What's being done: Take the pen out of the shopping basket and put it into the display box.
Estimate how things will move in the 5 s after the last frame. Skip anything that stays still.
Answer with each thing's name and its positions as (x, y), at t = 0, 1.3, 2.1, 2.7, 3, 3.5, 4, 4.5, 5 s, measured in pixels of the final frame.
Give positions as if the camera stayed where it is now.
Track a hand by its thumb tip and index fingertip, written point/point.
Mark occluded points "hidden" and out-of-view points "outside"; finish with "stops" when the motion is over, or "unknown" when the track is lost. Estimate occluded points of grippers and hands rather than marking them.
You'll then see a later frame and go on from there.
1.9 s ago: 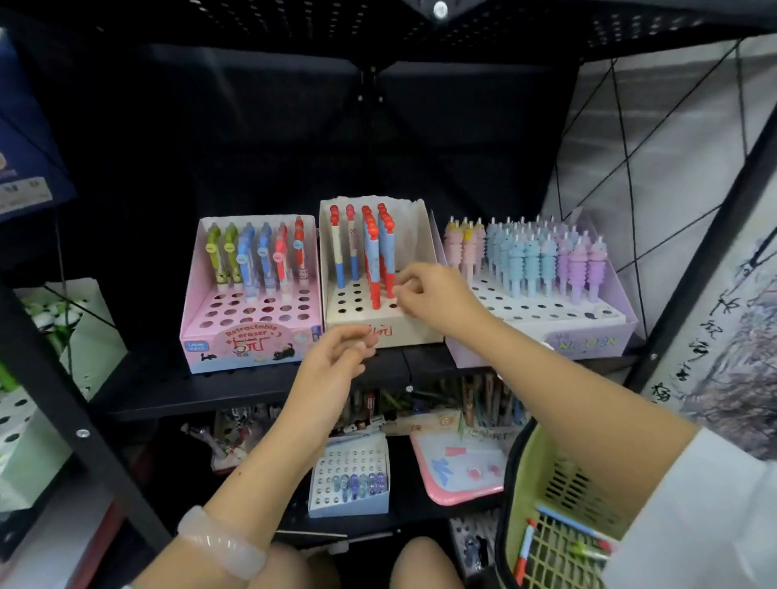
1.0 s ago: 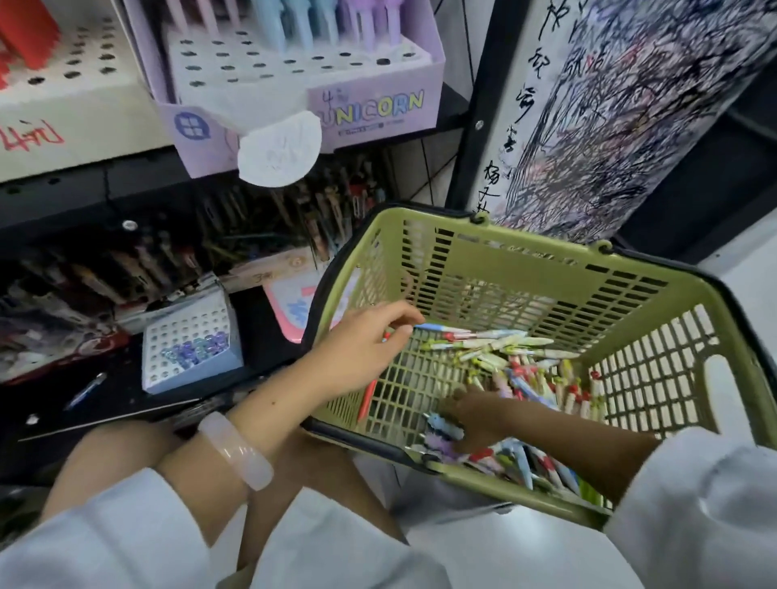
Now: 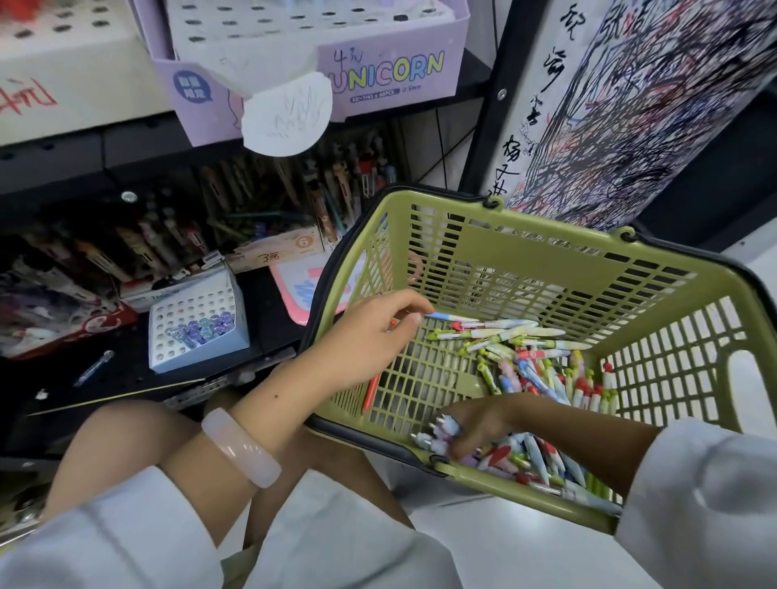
blue unicorn pen: (447, 430) (238, 56) outside outside stops
purple unicorn pen: hidden (183, 113) (128, 90) (142, 54) outside outside outside outside outside
purple unicorn pen: hidden (165, 128) (86, 87) (111, 65) (154, 68) (150, 75) (159, 106) (232, 2) outside
blue unicorn pen: hidden (125, 97) (40, 52) (60, 30) (96, 39) (96, 47) (104, 50) (152, 33) (177, 41)
left hand: (421, 311)/(440, 308) (217, 168)/(217, 190) (135, 126)/(146, 141) (156, 97)/(175, 85) (183, 107)/(172, 141) (153, 93)/(168, 142) (167, 117)/(182, 140) (180, 101)/(223, 119) (187, 106)/(227, 115)
right hand: (443, 453)/(447, 451) outside outside outside outside outside outside outside outside

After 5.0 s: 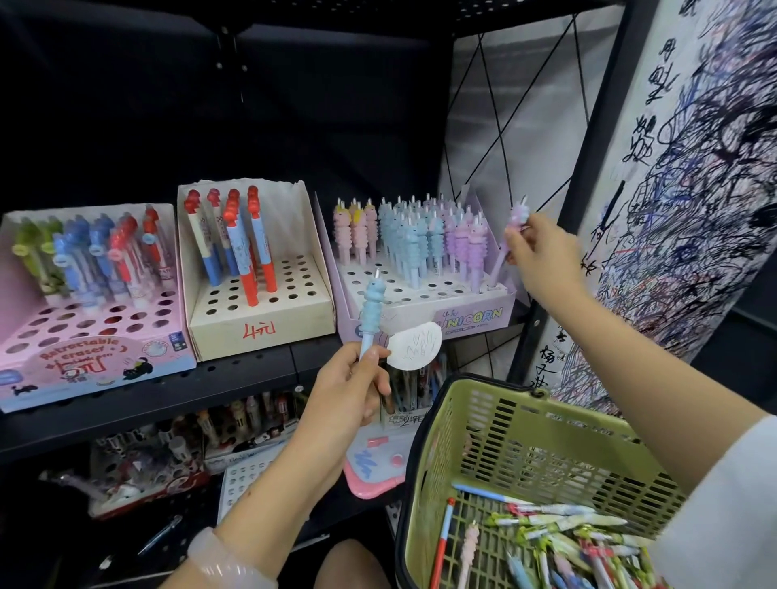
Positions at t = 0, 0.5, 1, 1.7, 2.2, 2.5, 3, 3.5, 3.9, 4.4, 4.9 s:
purple unicorn pen: (509, 240) (491, 250) stops
blue unicorn pen: (371, 316) (371, 323) (387, 289) (430, 240) (429, 250) stops
blue retractable eraser pen: hidden hidden hidden hidden hidden hidden hidden outside (521, 436) (483, 373) (304, 379)
blue retractable eraser pen: hidden hidden hidden hidden hidden hidden hidden hidden hidden (432, 391) (275, 359)
blue retractable eraser pen: hidden hidden hidden hidden hidden hidden hidden hidden hidden (430, 480) (277, 467)
pink retractable eraser pen: hidden hidden hidden hidden hidden hidden hidden hidden (507, 476) (408, 410) (230, 391)
red retractable eraser pen: hidden hidden hidden hidden hidden hidden hidden hidden hidden (416, 530) (259, 486)
left hand: (371, 347)/(391, 352) (365, 355)/(390, 356) (369, 348)/(388, 339) (347, 362)/(353, 335) (412, 400)/(429, 385) (486, 467)/(498, 458) (504, 508)/(513, 501) (501, 507)/(511, 502) (543, 499)/(509, 459) (447, 434)/(444, 442) (301, 411)/(303, 417)
right hand: (506, 227)/(507, 234) (492, 254)/(494, 257) (391, 264)/(388, 263) (436, 234)/(440, 241) (459, 280)/(443, 275) (513, 468)/(502, 460) outside/(560, 580) outside/(531, 584) (491, 442)/(483, 431) (442, 372)/(419, 380) (308, 352)/(304, 318)

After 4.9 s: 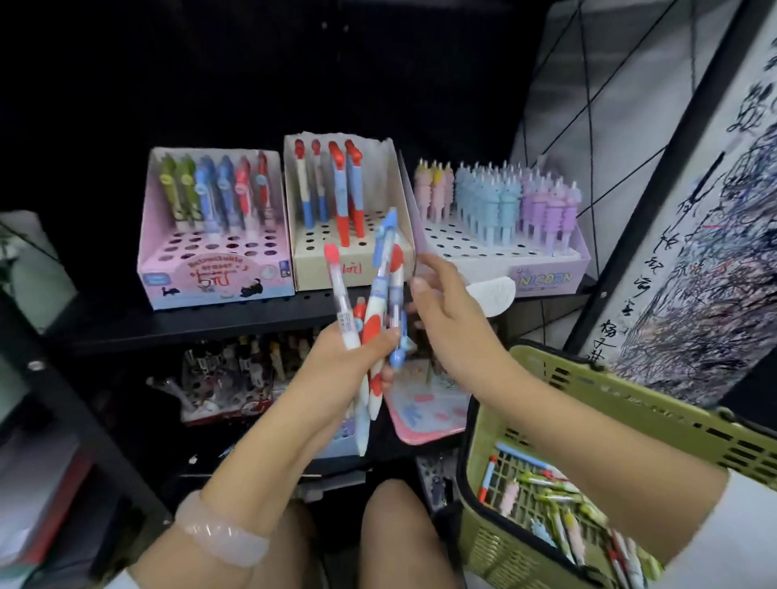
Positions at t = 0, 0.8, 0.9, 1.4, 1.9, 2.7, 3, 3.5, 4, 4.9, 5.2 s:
blue retractable eraser pen: (397, 306) (297, 252) (280, 257) (219, 165) (216, 196) (192, 182) stops
blue retractable eraser pen: (380, 282) (247, 264) (237, 268) (137, 236) (107, 240) (172, 153) (191, 177) (189, 197) (168, 184) stops
blue retractable eraser pen: (376, 370) (262, 346) (249, 350) (169, 301) (145, 303) (152, 311) (145, 304) (142, 299) (188, 207) (202, 193) hidden
pink retractable eraser pen: (342, 304) (228, 287) (219, 288) (119, 258) (97, 269) (112, 280) (101, 277) (78, 279) (117, 280) (141, 281) (188, 267)
red retractable eraser pen: (362, 383) (247, 365) (235, 363) (157, 344) (133, 340) (145, 352) (136, 345) (134, 344) (162, 354) (161, 357) (170, 283)
left hand: (398, 328)/(400, 333) (277, 302)/(277, 313) (268, 303)/(274, 314) (175, 268)/(197, 278) (154, 275)/(167, 285) (162, 295)/(170, 297) (149, 286)/(160, 285) (132, 283)/(154, 283) (158, 278)/(181, 278) (171, 293)/(172, 302) (202, 279)/(189, 285)
right hand: (408, 279)/(401, 253) (273, 267)/(291, 274) (273, 241)/(276, 245) (233, 130)/(233, 133) (206, 172)/(226, 169) (189, 102)/(187, 104) (196, 139)/(206, 137) (191, 188)/(209, 190) (186, 146)/(189, 145) (174, 185)/(203, 186) (136, 229)/(171, 235)

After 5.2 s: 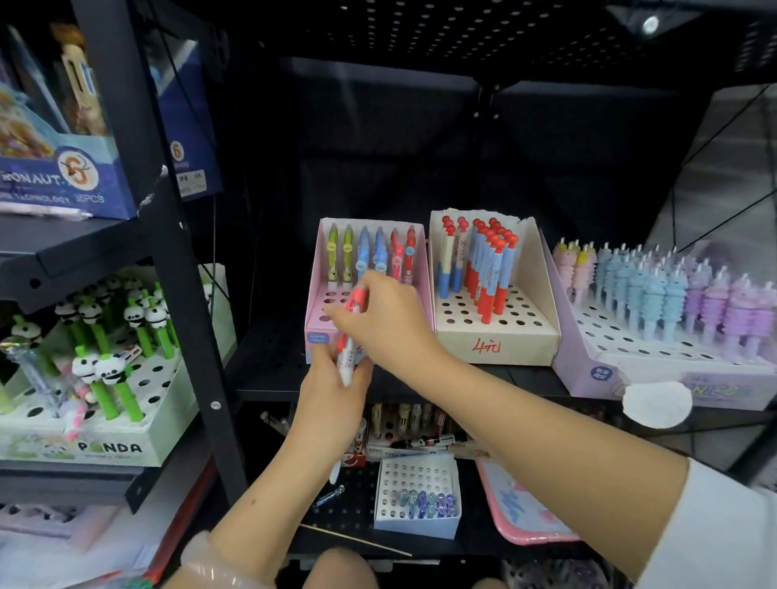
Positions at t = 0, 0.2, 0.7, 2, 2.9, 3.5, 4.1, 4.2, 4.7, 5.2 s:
pink retractable eraser pen: (352, 334) (366, 335) (390, 310) (396, 273) stops
red retractable eraser pen: (340, 350) (342, 348) (345, 346) (355, 364) (422, 255) (414, 269) (423, 277) stops
left hand: (366, 348)/(357, 354) (370, 346)/(351, 346) (356, 339)/(358, 344) (356, 340)/(360, 338) (343, 352)/(350, 326) (350, 362)/(356, 330) (597, 512)/(611, 487) (669, 544)/(672, 514) outside outside
right hand: (323, 300)/(353, 309) (348, 296)/(370, 305) (396, 282)/(390, 273) (347, 308)/(347, 310) (429, 218)/(435, 217) (408, 267)/(422, 243) (671, 529)/(649, 494) (721, 569)/(697, 531) outside outside

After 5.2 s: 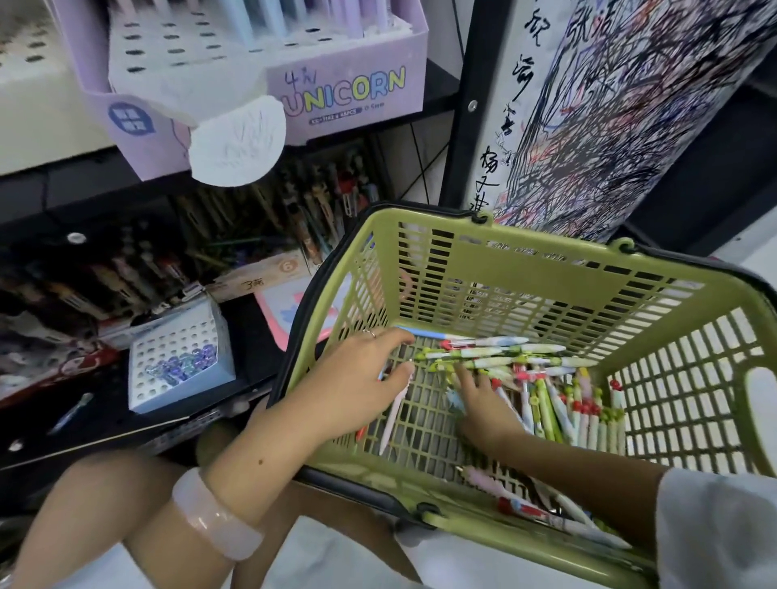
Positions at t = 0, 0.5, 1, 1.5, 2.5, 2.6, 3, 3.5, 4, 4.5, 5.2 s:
blue unicorn pen: (456, 401) (458, 368) (434, 328) (219, 327) outside outside outside outside outside outside outside
green retractable eraser pen: hidden hidden hidden hidden (55, 138) (86, 170) (126, 163) (120, 171) (85, 172) (22, 182) outside
green retractable eraser pen: hidden hidden (430, 266) (195, 219) outside outside outside outside outside outside outside
bunch of green and pink pens: hidden (441, 361) (413, 287) (176, 242) outside outside outside outside outside outside outside
left hand: (415, 353)/(421, 324) (410, 351)/(419, 328) (419, 303)/(408, 281) (187, 262)/(259, 208) outside outside/(21, 96) (33, 91)/(89, 124) (26, 98)/(80, 133) outside/(47, 141) outside outside
right hand: (469, 412)/(458, 358) (475, 362)/(458, 334) (399, 299)/(391, 309) (188, 252)/(216, 174) outside outside outside outside outside outside unknown

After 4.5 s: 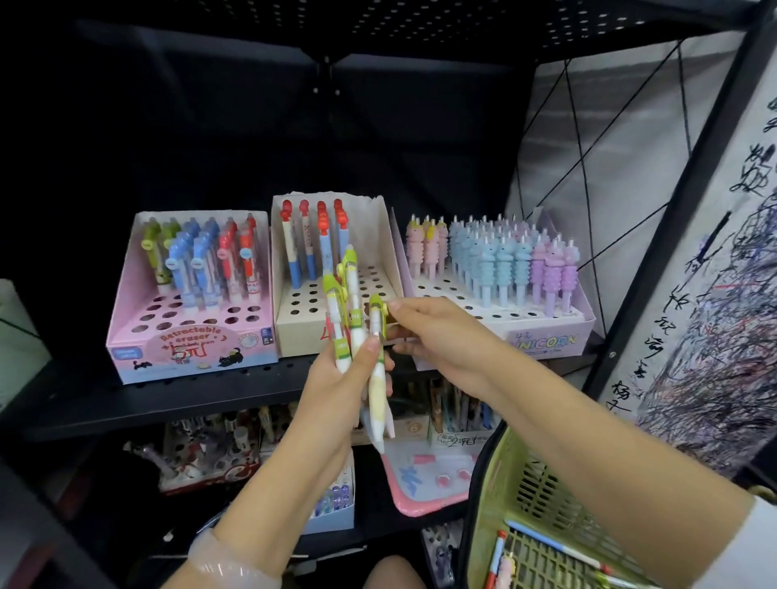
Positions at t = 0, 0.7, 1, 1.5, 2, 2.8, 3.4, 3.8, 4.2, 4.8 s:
green retractable eraser pen: (378, 367) (165, 220) (163, 253) (145, 258) stops
pink unicorn pen: hidden (142, 412) (87, 394) (66, 401) (174, 331) (460, 233) (452, 243) (431, 249) stops
green retractable eraser pen: (354, 304) (89, 325) (38, 336) (7, 341) (117, 334) (364, 293) (351, 297) (345, 299) (305, 295) (148, 224)
bunch of green and pink pens: (340, 340) (78, 368) (21, 381) outside (98, 374) (344, 321) (332, 322) (324, 323) (272, 330) (60, 357)
left hand: (376, 336)/(384, 345) (114, 354)/(123, 353) (54, 366)/(97, 377) (16, 375)/(69, 379) (131, 355)/(162, 371) (372, 316)/(382, 320) (361, 320)/(370, 319) (353, 318)/(365, 320) (300, 313)/(323, 330) (86, 334)/(103, 345)
right hand: (385, 305)/(364, 316) (165, 166)/(172, 166) (144, 220)/(154, 215) (107, 233)/(121, 214) (160, 261)/(155, 281) (460, 201)/(475, 202) (449, 218)/(462, 218) (428, 213)/(433, 209) (302, 255)/(295, 257) (129, 174)/(148, 172)

